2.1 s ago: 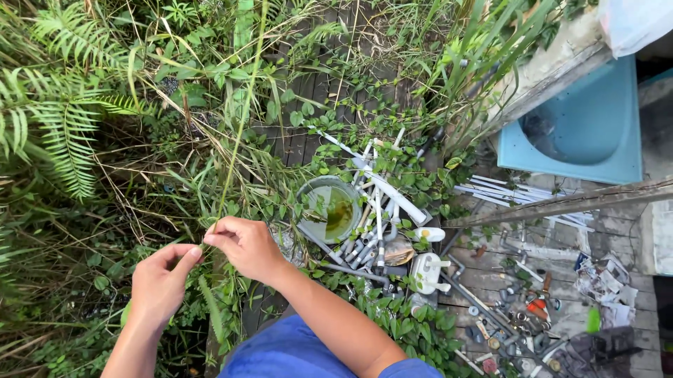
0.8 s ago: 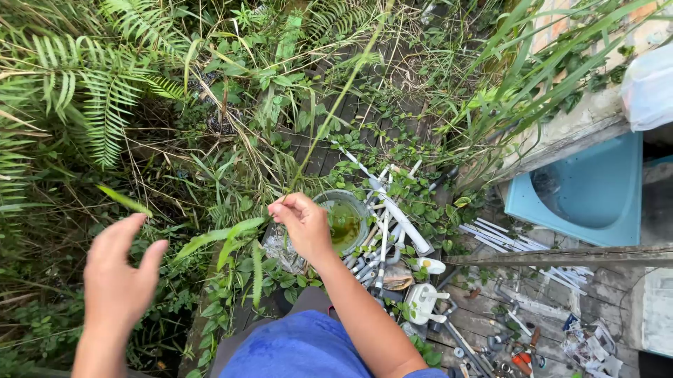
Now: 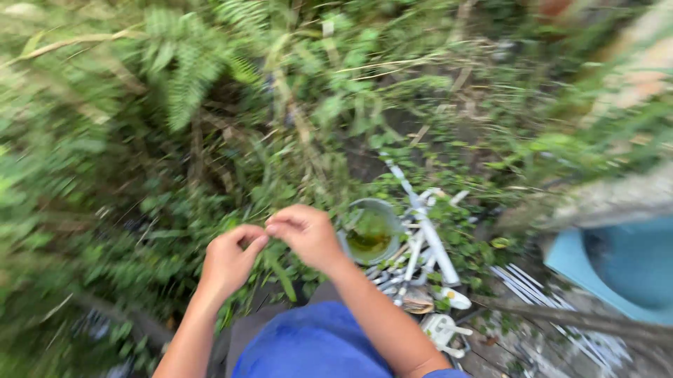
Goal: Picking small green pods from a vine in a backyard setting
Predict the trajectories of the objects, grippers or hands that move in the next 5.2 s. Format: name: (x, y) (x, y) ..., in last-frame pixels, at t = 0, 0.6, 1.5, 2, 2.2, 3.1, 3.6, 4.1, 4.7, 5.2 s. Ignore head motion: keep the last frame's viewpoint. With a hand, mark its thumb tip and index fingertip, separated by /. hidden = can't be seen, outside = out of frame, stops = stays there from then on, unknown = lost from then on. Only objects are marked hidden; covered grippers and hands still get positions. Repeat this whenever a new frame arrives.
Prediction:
long green fern stem: (289, 184) (180, 171) (108, 211) (138, 196) (173, 210) (183, 161) (175, 142) (179, 176) (163, 195) (165, 205)
left hand: (267, 240)/(266, 236) (197, 250)/(199, 245) (198, 250)/(201, 249) (189, 247)/(193, 245) (198, 238)/(199, 239) (141, 234)/(147, 245) (158, 248)/(140, 217) (132, 271)/(122, 225) (172, 260)/(151, 246) (199, 262)/(184, 251)
right hand: (268, 227)/(270, 221) (190, 250)/(188, 246) (188, 244)/(194, 246) (185, 237)/(189, 240) (187, 235)/(189, 234) (195, 212)/(192, 213) (200, 211)/(196, 211) (193, 215)/(191, 212) (189, 227)/(189, 228) (191, 229)/(192, 230)

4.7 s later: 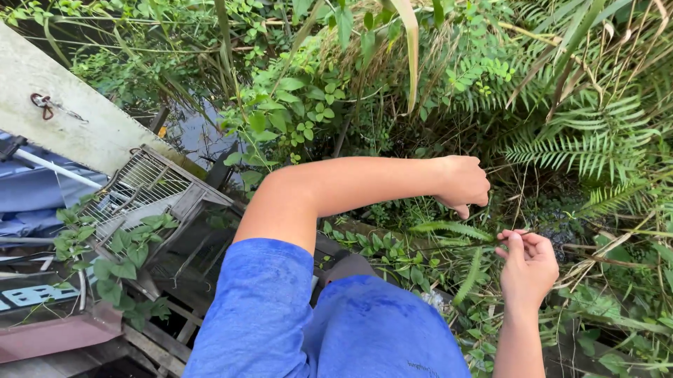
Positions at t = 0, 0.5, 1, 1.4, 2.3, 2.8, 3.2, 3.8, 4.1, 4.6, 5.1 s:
long green fern stem: (547, 208) (535, 211) (532, 219) (545, 225) (461, 181) (473, 180) (488, 161) (513, 158) (520, 140) (557, 141) (559, 183)
left hand: (466, 222)/(471, 200) (472, 246)/(474, 228) (475, 239)/(473, 230) (470, 232)/(469, 234) (445, 217)/(447, 219) (458, 221)/(464, 224) (451, 223)/(464, 217) (458, 215)/(468, 208) (460, 194)/(458, 202) (479, 172)/(474, 181) (487, 172)/(480, 181)
right hand: (515, 235)/(514, 235) (514, 236)/(514, 238) (500, 235)/(504, 239) (484, 229)/(484, 226) (458, 244)/(457, 250) (440, 243)/(452, 239) (454, 234)/(467, 234) (478, 209)/(476, 218) (481, 185)/(478, 195) (495, 161)/(489, 167) (510, 173)/(497, 177)

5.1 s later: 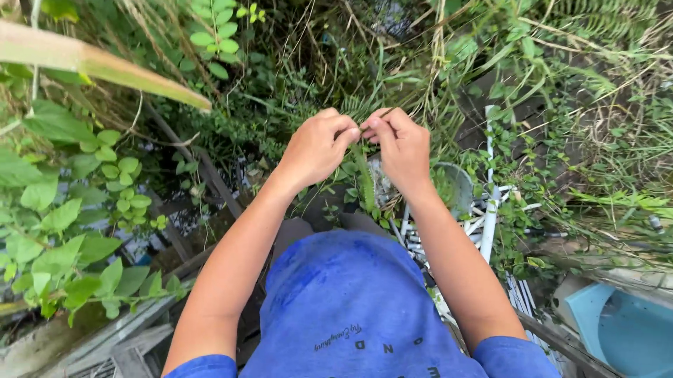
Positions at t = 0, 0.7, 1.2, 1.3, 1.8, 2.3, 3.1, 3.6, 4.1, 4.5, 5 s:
long green fern stem: (421, 89) (495, 104) (492, 127) (488, 131) (475, 151) (486, 151) (557, 136) (552, 128) (549, 129) (601, 126) hidden
left hand: (354, 129)/(355, 139) (311, 130)/(308, 115) (380, 164)/(383, 143) (380, 161)/(385, 147) (373, 159)/(364, 154) (374, 150)/(369, 158) (392, 133)/(390, 139) (393, 150)/(386, 155) (342, 154)/(342, 158) (217, 163)/(209, 149) (234, 188)/(231, 176)
right hand: (375, 116)/(367, 127) (437, 119)/(429, 125) (435, 135)/(428, 137) (436, 139)/(428, 140) (418, 152)/(412, 152) (430, 148)/(424, 150) (451, 126)/(447, 127) (454, 130)/(450, 136) (472, 126)/(466, 129) (537, 106)/(532, 110) outside

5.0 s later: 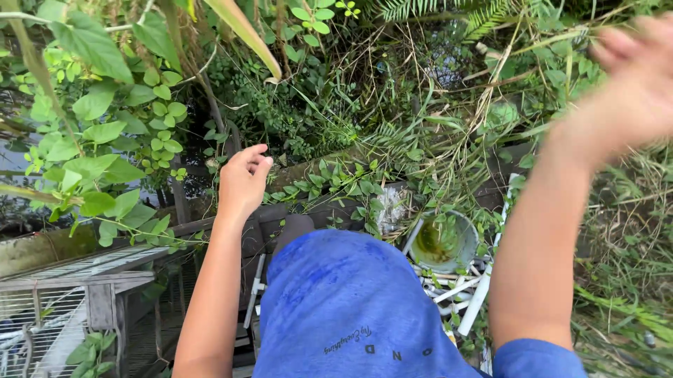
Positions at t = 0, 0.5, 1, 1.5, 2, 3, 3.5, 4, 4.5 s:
small sprig with oval green leaves: (346, 8) (346, 8) (346, 8) (346, 8) (346, 8) (346, 8) (346, 8) (346, 8) (307, 29)
left hand: (267, 160)/(268, 148) (273, 167)/(274, 160) (302, 70)/(298, 63) (302, 22)/(304, 24) (312, 28)/(310, 32) (305, 44)/(309, 44) (316, 23)/(320, 37) (302, 34)/(309, 39) (288, 52)/(296, 54)
right hand: (663, 32)/(648, 22) (398, 123)/(402, 124) (348, 67)/(351, 62) (322, 44)/(327, 31) (332, 40)/(331, 38) (359, 57)/(355, 55) (357, 64)/(351, 61) (344, 46)/(343, 41) (319, 37)/(310, 19)

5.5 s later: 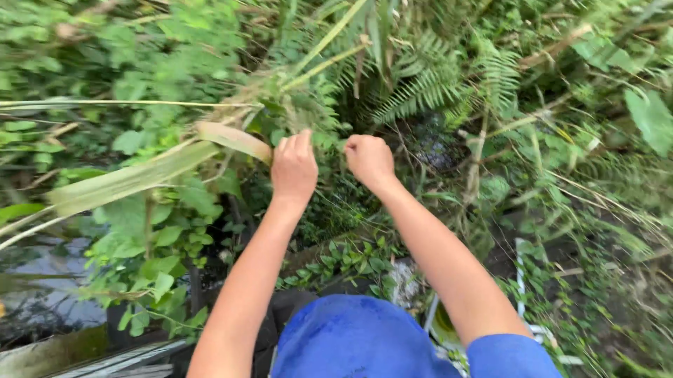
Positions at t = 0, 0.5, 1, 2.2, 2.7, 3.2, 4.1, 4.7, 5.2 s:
small sprig with oval green leaves: (341, 145) (493, 158) (506, 210) (463, 237) (541, 269) (570, 285) (569, 261) (590, 275) (638, 292)
left hand: (307, 143)/(309, 133) (336, 154)/(339, 146) (372, 211)/(376, 205) (373, 231)/(372, 232) (352, 214)/(365, 199) (417, 250)/(420, 249) (412, 234)/(412, 236) (412, 239)/(414, 236) (415, 229)/(418, 224)
right hand: (347, 151)/(346, 152) (368, 157)/(362, 156) (385, 209)/(385, 212) (391, 249)/(387, 243) (419, 252)/(420, 249) (424, 256)/(426, 253) (429, 246)/(426, 250) (438, 249)/(435, 248) (453, 253)/(450, 249)

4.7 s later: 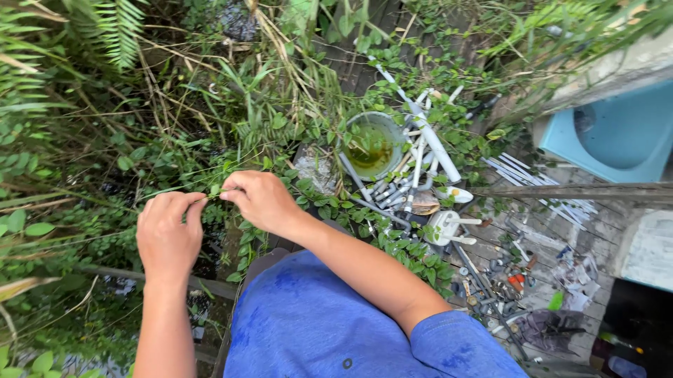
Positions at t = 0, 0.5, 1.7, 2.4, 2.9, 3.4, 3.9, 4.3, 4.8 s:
small sprig with oval green leaves: (216, 192) (235, 172) (210, 206) (203, 216) (212, 213) (202, 221) (257, 179) (270, 149) (287, 107)
left hand: (203, 200)/(200, 198) (189, 194)/(185, 187) (200, 211)/(198, 213) (194, 218)/(192, 220) (166, 226)/(162, 224) (151, 238)/(154, 228) (153, 251)/(154, 243) (147, 255)/(147, 253) (145, 257)/(148, 251)
right hand: (224, 191)/(223, 191) (242, 177)/(237, 175) (218, 208)/(223, 205) (213, 217)/(215, 221) (219, 212)/(214, 211) (206, 212)/(203, 212) (261, 177)/(255, 174) (294, 121)/(288, 126) (295, 105)/(291, 105)

